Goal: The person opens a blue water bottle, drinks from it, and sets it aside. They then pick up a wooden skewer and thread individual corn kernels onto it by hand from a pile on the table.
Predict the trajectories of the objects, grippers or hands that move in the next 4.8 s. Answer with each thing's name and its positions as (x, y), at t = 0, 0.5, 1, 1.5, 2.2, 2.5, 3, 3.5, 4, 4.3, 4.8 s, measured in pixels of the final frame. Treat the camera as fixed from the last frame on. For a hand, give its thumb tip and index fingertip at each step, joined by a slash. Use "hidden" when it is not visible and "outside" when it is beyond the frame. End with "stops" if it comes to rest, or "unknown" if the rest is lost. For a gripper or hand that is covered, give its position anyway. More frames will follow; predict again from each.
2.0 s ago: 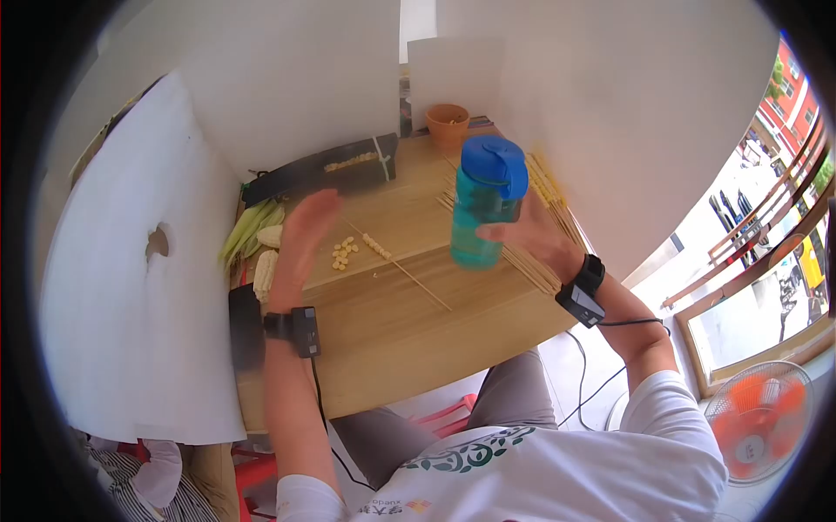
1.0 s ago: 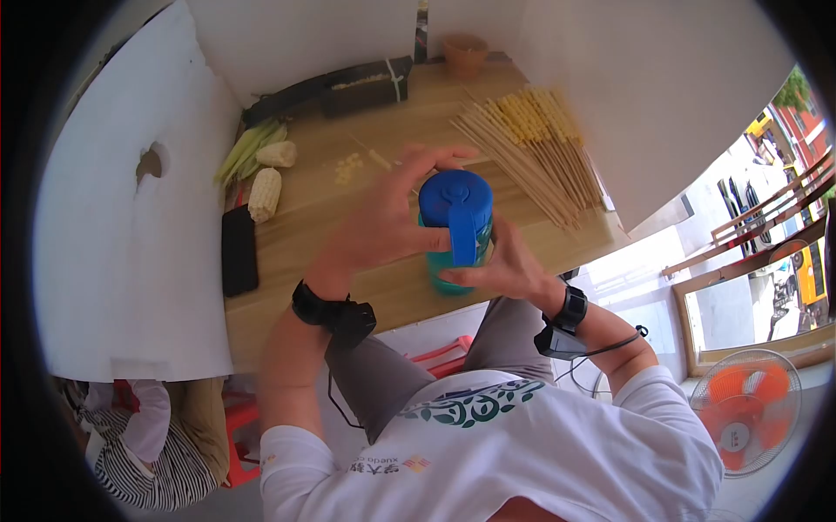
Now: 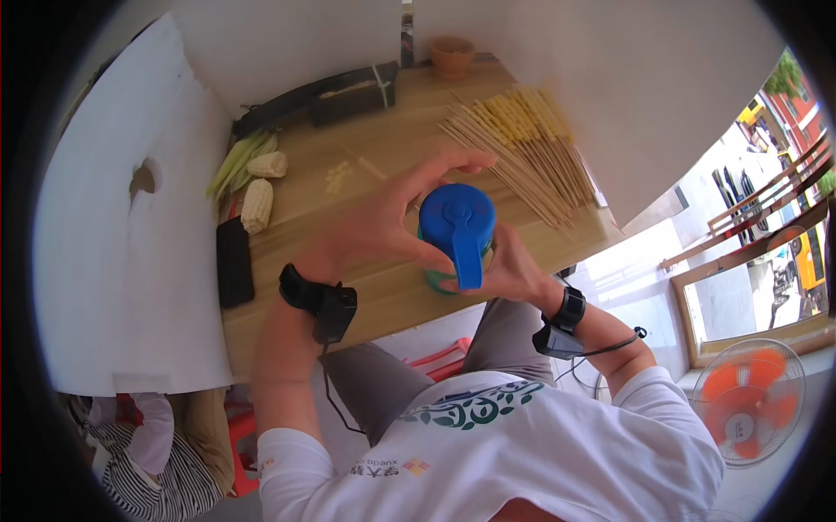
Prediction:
teal water bottle: (455, 245) (460, 248) (461, 246) (467, 243) (489, 226) (490, 224) (490, 227) (489, 229) (492, 225) (497, 245) (530, 335)
blue tethered bottle lid: (457, 214) (463, 220) (466, 218) (447, 212) (427, 276) (447, 265) (456, 280) (448, 284) (453, 276) (461, 290) hidden
left hand: (467, 258)/(479, 159) (445, 281)/(489, 169) (453, 281)/(486, 188) (452, 284)/(473, 184) (435, 315)/(442, 257) (460, 295)/(440, 240) (469, 297)/(440, 256) (293, 133)/(308, 139) (283, 151)/(292, 151) (294, 152)/(297, 150) (325, 170)/(323, 164)
right hand: (450, 283)/(451, 218) (452, 288)/(451, 228) (454, 289)/(449, 223) (452, 286)/(453, 221) (474, 260)/(488, 200) (477, 263)/(497, 192) (462, 268)/(516, 189) (467, 260)/(510, 193) (467, 261)/(491, 209) (477, 283)/(495, 206) (495, 351)/(486, 233)

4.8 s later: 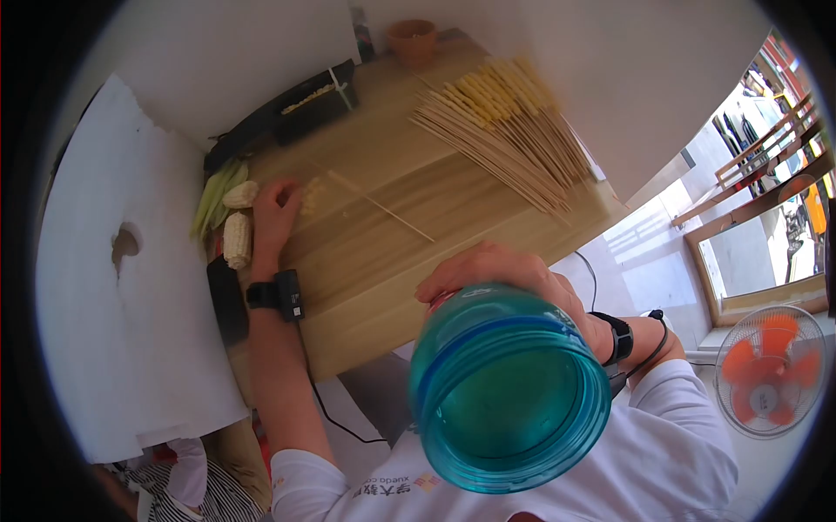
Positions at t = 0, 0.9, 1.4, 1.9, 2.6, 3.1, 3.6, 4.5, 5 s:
teal water bottle: (503, 381) (524, 426) (554, 436) (546, 449) (527, 477) (535, 490) (520, 514) outside outside
right hand: (470, 394)/(439, 271) (482, 422)/(490, 337) (495, 393)/(481, 350) unknown

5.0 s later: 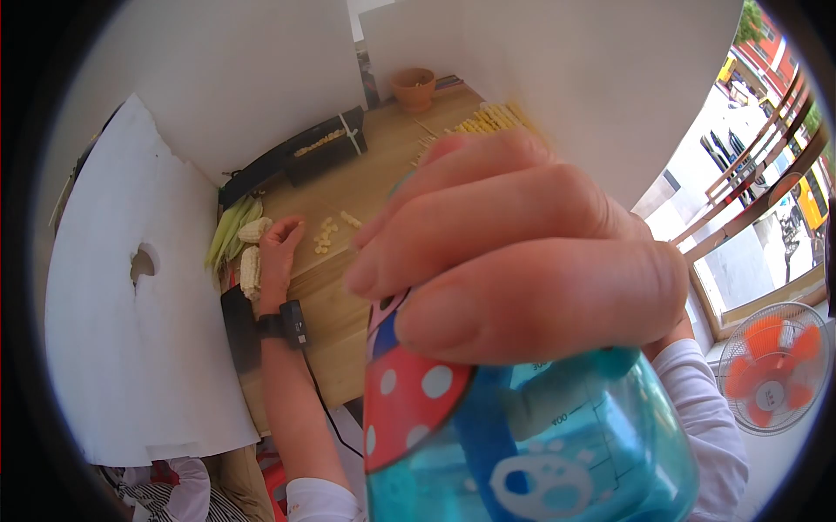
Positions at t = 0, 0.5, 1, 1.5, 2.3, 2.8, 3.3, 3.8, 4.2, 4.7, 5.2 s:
teal water bottle: (522, 415) (525, 412) (527, 428) (499, 378) (477, 59) (473, 63) (458, 66) stops
blue tethered bottle lid: hidden hidden hidden hidden (454, 104) (450, 82) (442, 85) (437, 89) (443, 94) (438, 93) (431, 91)
right hand: (417, 369)/(449, 322) (436, 361)/(446, 303) (409, 360)/(455, 338) (423, 351)/(427, 282) (471, 75)/(480, 53) (456, 67)/(495, 58) (444, 69)/(484, 63) (454, 69)/(481, 70) (441, 83)/(443, 92) (448, 80)/(446, 86) (440, 88)/(450, 69)

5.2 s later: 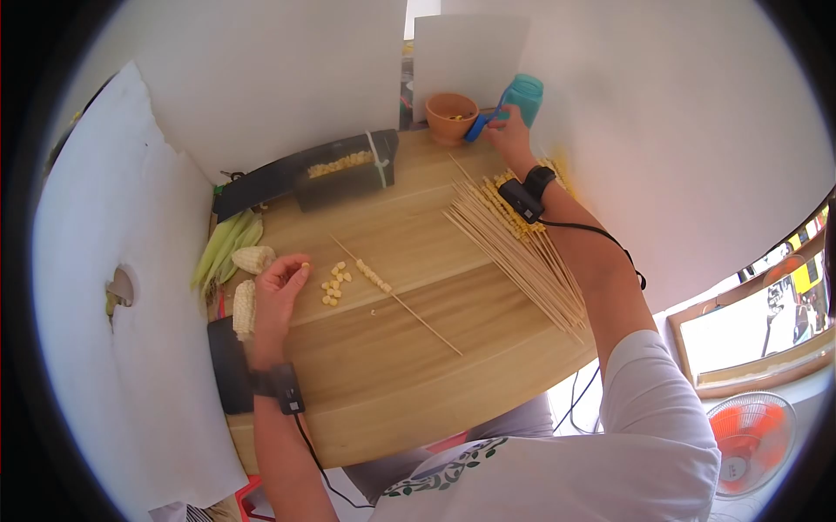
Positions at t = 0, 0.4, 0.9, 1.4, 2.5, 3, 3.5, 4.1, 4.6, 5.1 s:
blue tethered bottle lid: (477, 128) (478, 125) (481, 135) (478, 129) (531, 78) (526, 86) (531, 83) (509, 155) (509, 155) (496, 119)
right hand: (488, 128)/(502, 108) (489, 131)/(489, 115) (497, 128)/(497, 122) (502, 121)/(497, 117) (533, 72)/(538, 86) (528, 78)/(537, 94) (539, 75)/(550, 96) (514, 107)/(507, 95) (545, 142)/(526, 125) (510, 132)/(507, 111)

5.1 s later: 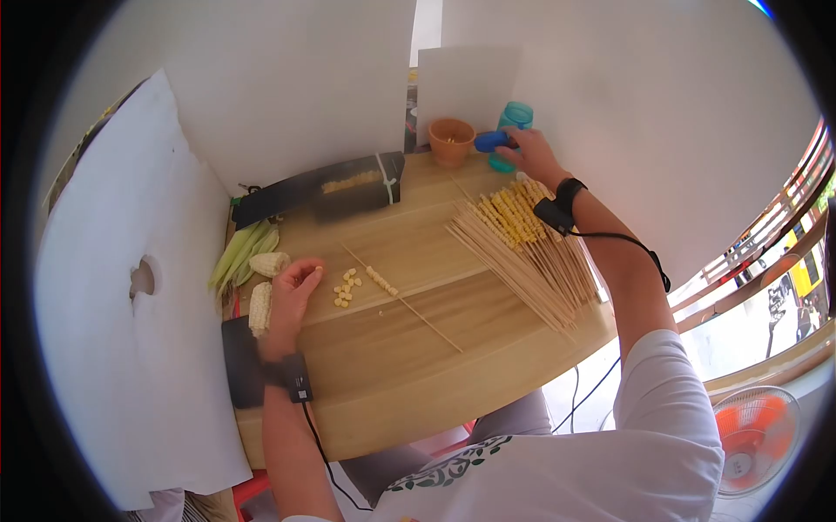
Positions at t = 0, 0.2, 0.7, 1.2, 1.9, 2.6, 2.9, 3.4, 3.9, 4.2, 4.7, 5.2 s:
blue tethered bottle lid: (490, 141) (505, 108) (520, 109) (520, 107) (518, 106) (518, 108) stops
left hand: (320, 271)/(322, 263) (319, 271)/(321, 263) (320, 272)/(322, 262) (320, 271)/(322, 263) (319, 271)/(321, 263) (318, 273)/(320, 264) (317, 271)/(320, 263) (321, 271)/(323, 264) (319, 271)/(319, 262) (317, 268)/(318, 260) (313, 262)/(313, 251) (304, 259)/(309, 251)
right hand: (503, 152)/(500, 134) (517, 107)/(522, 96) (529, 99)/(529, 99) (515, 107)/(530, 103) (508, 110)/(527, 104) (505, 112)/(525, 98) (510, 95)/(529, 80) (421, 273)/(419, 274) (402, 299)/(408, 285) (401, 296)/(401, 301) (399, 311)/(400, 315) unknown

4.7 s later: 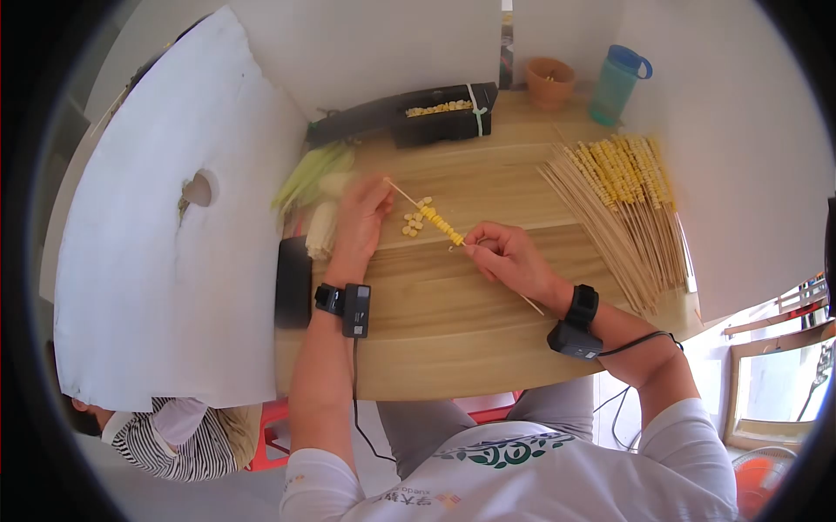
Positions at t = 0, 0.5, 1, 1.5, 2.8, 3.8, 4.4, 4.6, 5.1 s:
yellow corn kernel: (387, 180) (386, 179) (387, 178) (384, 176) (384, 176) (380, 175) (402, 183) (407, 184) (426, 189)
left hand: (384, 185)/(387, 174) (375, 181)/(383, 174) (377, 181)/(384, 176) (374, 180)/(381, 177) (373, 180)/(381, 172) (370, 179)/(377, 174) (391, 184)/(399, 181) (395, 183)/(403, 180) (418, 190)/(426, 188)

